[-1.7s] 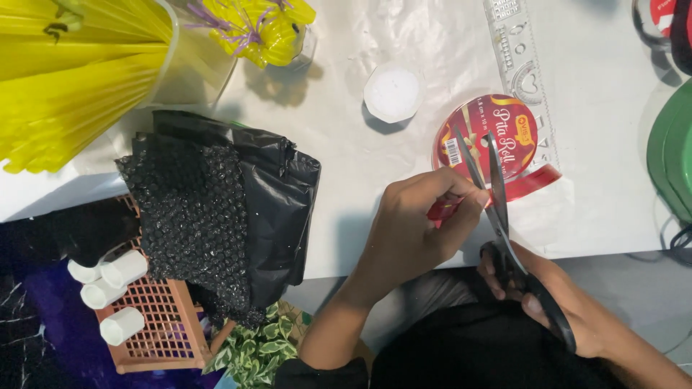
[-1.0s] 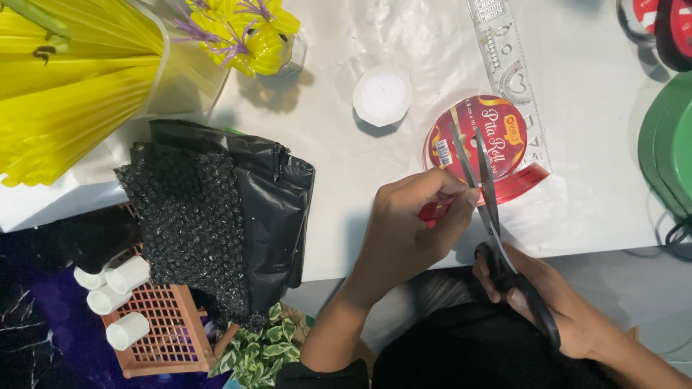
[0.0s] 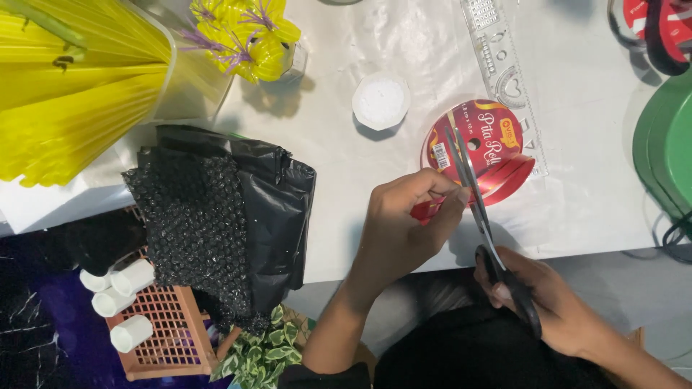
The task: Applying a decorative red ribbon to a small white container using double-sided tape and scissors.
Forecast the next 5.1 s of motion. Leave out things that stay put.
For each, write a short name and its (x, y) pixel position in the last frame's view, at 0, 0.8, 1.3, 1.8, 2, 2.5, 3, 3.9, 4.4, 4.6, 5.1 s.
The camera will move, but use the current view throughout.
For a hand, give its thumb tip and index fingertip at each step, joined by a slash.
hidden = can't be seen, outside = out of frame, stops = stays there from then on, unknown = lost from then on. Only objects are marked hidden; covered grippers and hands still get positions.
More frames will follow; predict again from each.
black-handled scissors: (484, 229) (601, 151) (558, 59) (561, 46) stops
red ribbon spool: (474, 144) (474, 144) (474, 144) (474, 144) (466, 143) (492, 168) (504, 199) (434, 125) (444, 137) (456, 150) (462, 193)
short red ribbon strip: (427, 209) (415, 218) (381, 213) (377, 232) (373, 208) (339, 192) stops
left hand: (465, 195)/(455, 213) (401, 205)/(403, 213) (365, 239)/(376, 245) (406, 239)/(365, 262) (418, 223)/(374, 196) (432, 182)/(428, 130) (545, 280)/(528, 126) (455, 136)/(399, 71) (440, 160)/(417, 86) (419, 169)/(453, 99) (403, 177)/(515, 122)
right hand: (496, 284)/(492, 294) (574, 198)/(581, 177) (557, 103)/(618, 94) (460, 182)/(503, 87) (439, 200)/(456, 109) (476, 206)/(525, 144) (520, 255)/(547, 193) (511, 168)/(512, 172) (505, 170)/(509, 171) (512, 177)/(520, 170) (518, 247)/(553, 195)

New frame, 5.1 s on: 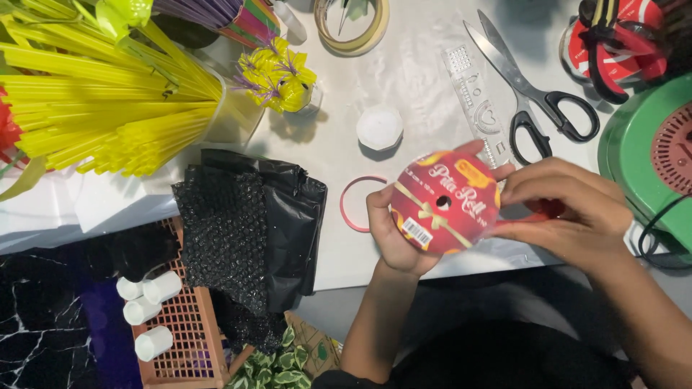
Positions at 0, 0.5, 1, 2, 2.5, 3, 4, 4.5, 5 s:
red ribbon spool: (444, 202) (463, 195) (461, 183) (453, 196) (468, 186) (450, 167) (475, 199) (461, 198) (463, 198)
left hand: (391, 186)/(480, 142) (398, 167)/(428, 148) (463, 226)/(424, 137) (417, 210)/(439, 154) (463, 193)/(444, 149) (435, 173)/(430, 148) (473, 211)/(468, 190) (443, 202)/(434, 190) (461, 212)/(419, 180)
right hand: (486, 241)/(510, 197) (490, 242)/(510, 158) (484, 224)/(488, 158) (495, 223)/(503, 188) (507, 198)/(496, 191) (488, 183)/(506, 157) (490, 217)/(505, 187) (493, 207)/(509, 194) (493, 200)/(507, 189)

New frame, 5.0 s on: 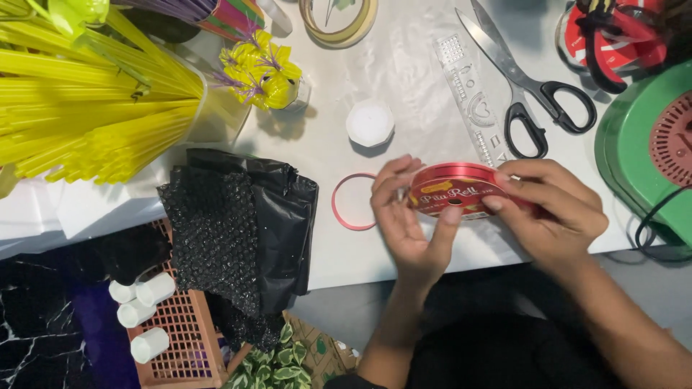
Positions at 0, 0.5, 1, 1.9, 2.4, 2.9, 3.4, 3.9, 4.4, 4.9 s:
red ribbon spool: (455, 192) (466, 205) (444, 196) (452, 60) (337, 3) (339, 7) outside (414, 11) stops
short red ribbon strip: (333, 200) (333, 200) (333, 200) (333, 200) (333, 200) (333, 200) (333, 200) (333, 200) (358, 173) (413, 225)
left hand: (452, 209)/(409, 176) (457, 190)/(460, 176) (408, 188)/(407, 170) (419, 166)/(407, 151) (474, 185)/(473, 175) (472, 182)/(473, 176) (469, 179)/(470, 185) (468, 181)/(469, 182) (352, 183)/(343, 163) (400, 228)/(402, 227)
right hand: (486, 194)/(500, 182) (498, 194)/(495, 176) (480, 209)/(487, 185) (512, 25)/(532, 85) outside outside outside outside (420, 172)/(420, 163) (425, 216)/(420, 219)

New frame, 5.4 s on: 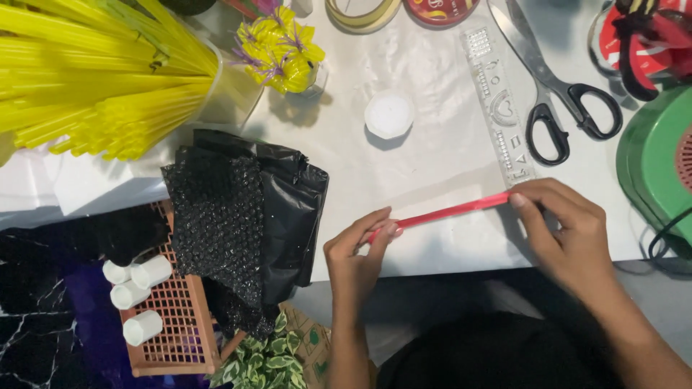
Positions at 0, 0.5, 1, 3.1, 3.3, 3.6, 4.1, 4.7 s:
short red ribbon strip: (443, 213) (473, 195) (464, 214) (464, 221) stops
white double-sided tape roll: hidden hidden hidden hidden hidden (520, 128) (457, 188) (455, 205)
left hand: (393, 228)/(389, 212) (426, 222)/(428, 215) (448, 254)/(422, 218) (439, 230)/(423, 214) (439, 232)/(422, 214) (436, 209)/(422, 180) (455, 168)/(478, 148) (447, 172)/(468, 162)
right hand: (518, 196)/(512, 205) (534, 159)/(541, 142) (588, 119)/(586, 114) unknown

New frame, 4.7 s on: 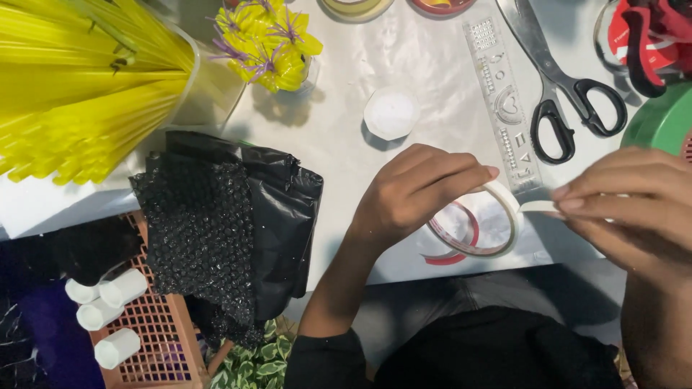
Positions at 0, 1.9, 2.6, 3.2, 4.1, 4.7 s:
white double-sided tape roll: (472, 216) (480, 224) (491, 204) (436, 286) (413, 345) (418, 355)
left hand: (468, 183)/(491, 171) (483, 183)/(500, 179) (465, 177)/(471, 157) (421, 254)/(434, 240) (385, 329)/(402, 327) (413, 333)/(415, 322)
right hand: (554, 216)/(562, 205) (631, 129)/(616, 104) (574, 179)/(581, 162) (545, 254)/(570, 252) (525, 349)/(512, 338) (544, 306)/(544, 295)

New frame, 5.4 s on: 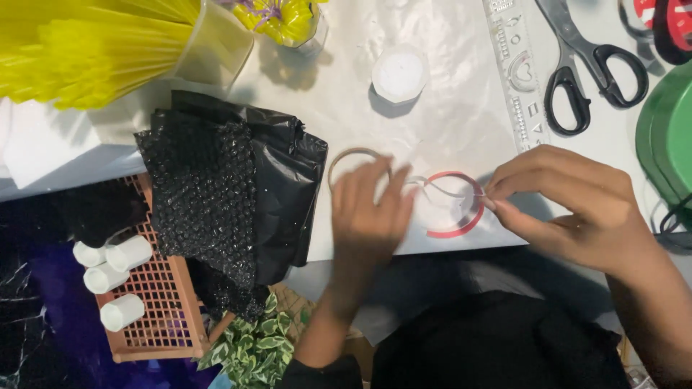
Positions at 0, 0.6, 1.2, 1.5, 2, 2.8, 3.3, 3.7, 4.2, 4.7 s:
short red ribbon strip: (480, 205) (446, 174) (471, 133) (472, 128) (477, 112) (447, 152) (440, 149) (467, 125) (458, 105) (460, 77)
left hand: (411, 182)/(404, 167) (489, 193)/(471, 192) (476, 147)/(469, 158) (492, 165)/(473, 155) (542, 162)/(479, 133) (576, 146)/(495, 108) (572, 135)/(503, 99) (586, 144)/(532, 90) (544, 114)/(504, 68) (547, 105)/(491, 51)
right hand: (486, 205)/(495, 198) (464, 185)/(470, 177) (478, 129)/(479, 122) (479, 103)/(487, 99) (494, 104)/(499, 100) (498, 111)/(500, 103) (503, 87)/(510, 86) (494, 130)/(492, 121) (498, 156)/(491, 148) (526, 93)/(533, 85)

